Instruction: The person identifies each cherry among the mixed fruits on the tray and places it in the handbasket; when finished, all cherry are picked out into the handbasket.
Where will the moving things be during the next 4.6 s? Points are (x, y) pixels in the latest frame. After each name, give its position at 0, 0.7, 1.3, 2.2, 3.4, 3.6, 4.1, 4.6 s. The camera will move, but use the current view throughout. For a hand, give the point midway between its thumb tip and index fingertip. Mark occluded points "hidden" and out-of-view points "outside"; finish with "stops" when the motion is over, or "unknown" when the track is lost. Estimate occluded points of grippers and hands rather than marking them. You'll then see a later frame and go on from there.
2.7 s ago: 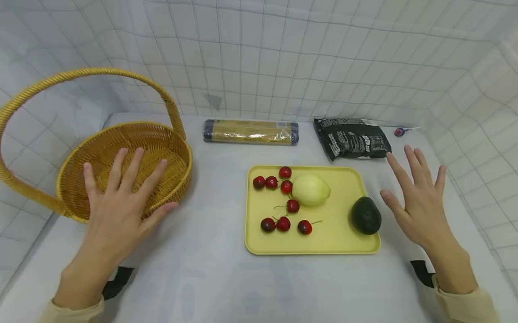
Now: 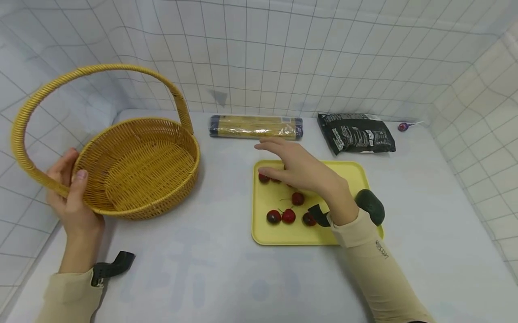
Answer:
yellow wicker handbasket: (138, 164) (143, 163) (165, 167) (180, 169) stops
red cherry: (263, 179) (263, 179) (266, 180) (265, 178) (199, 167) (199, 167) (195, 163) (195, 155)
left hand: (72, 163) (81, 163) (111, 165) (133, 173) stops
right hand: (249, 159) (251, 171) (256, 182) (252, 180) (183, 171) (186, 170) (181, 168) (205, 170)

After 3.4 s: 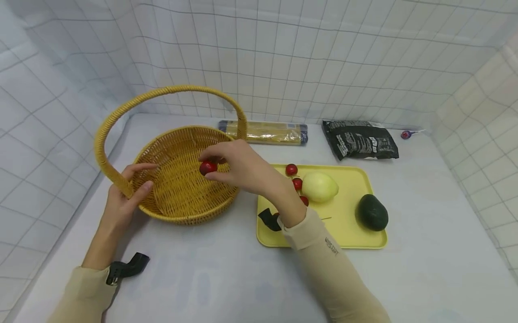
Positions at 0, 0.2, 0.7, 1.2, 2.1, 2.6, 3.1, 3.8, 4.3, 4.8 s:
red cherry: (291, 170) (291, 170) (291, 170) (291, 170) (291, 170) (288, 170) (278, 173) (274, 168) (264, 166) (252, 169)
right hand: (194, 171) (196, 171) (192, 168) (214, 171) (278, 154) (281, 167) (269, 172) (263, 171) (253, 169) (239, 172)

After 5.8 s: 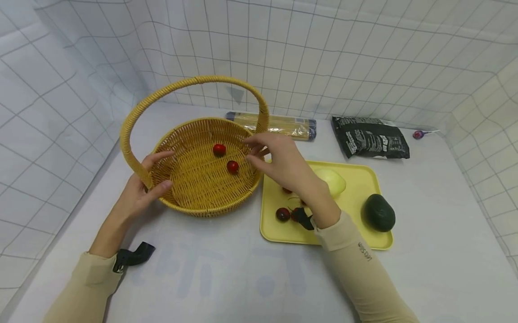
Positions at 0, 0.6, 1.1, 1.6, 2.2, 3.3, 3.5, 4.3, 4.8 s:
red cherry: (302, 180) (302, 180) (302, 180) (302, 180) (302, 180) (302, 180) (302, 180) (304, 173) (296, 166)
right hand: (239, 150) (267, 148) (278, 153) (269, 163) (274, 164) (293, 169) (292, 173) (293, 175) (284, 168)

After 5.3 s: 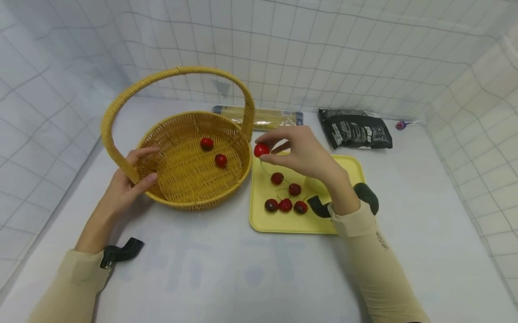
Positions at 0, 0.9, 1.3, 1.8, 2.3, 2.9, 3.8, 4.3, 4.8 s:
red cherry: (261, 150) (203, 148) (200, 157) stops
red cherry: (277, 179) (277, 179) (277, 179) (277, 179) (277, 179) (277, 179) (277, 180) (274, 173) (261, 155)
right hand: (250, 153) (191, 150) (187, 144) (208, 152) (244, 154) (268, 161) (267, 183) (264, 176) (250, 158)

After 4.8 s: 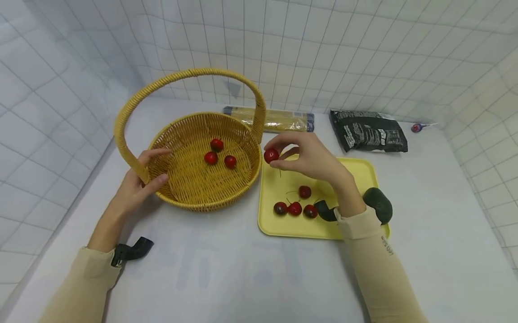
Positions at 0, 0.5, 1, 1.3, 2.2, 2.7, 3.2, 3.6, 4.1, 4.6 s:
red cherry: (271, 156) (248, 151) (221, 154) (181, 156) stops
right hand: (260, 160) (237, 152) (212, 156) (211, 154) (259, 156) (268, 170) (279, 175) (296, 176) (294, 185) (291, 189)

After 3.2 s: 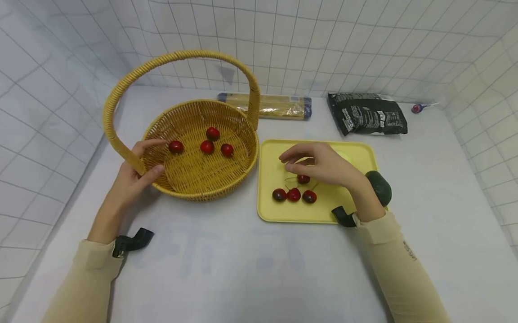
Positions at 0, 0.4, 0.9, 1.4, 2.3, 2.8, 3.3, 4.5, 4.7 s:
red cherry: (303, 178) (303, 178) (303, 178) (302, 175) (275, 149) (236, 145) (219, 159) (216, 174) (216, 174)
right hand: (276, 163) (293, 164) (291, 173) (289, 177) (262, 152) (223, 147) (207, 155) (243, 147) (255, 148)

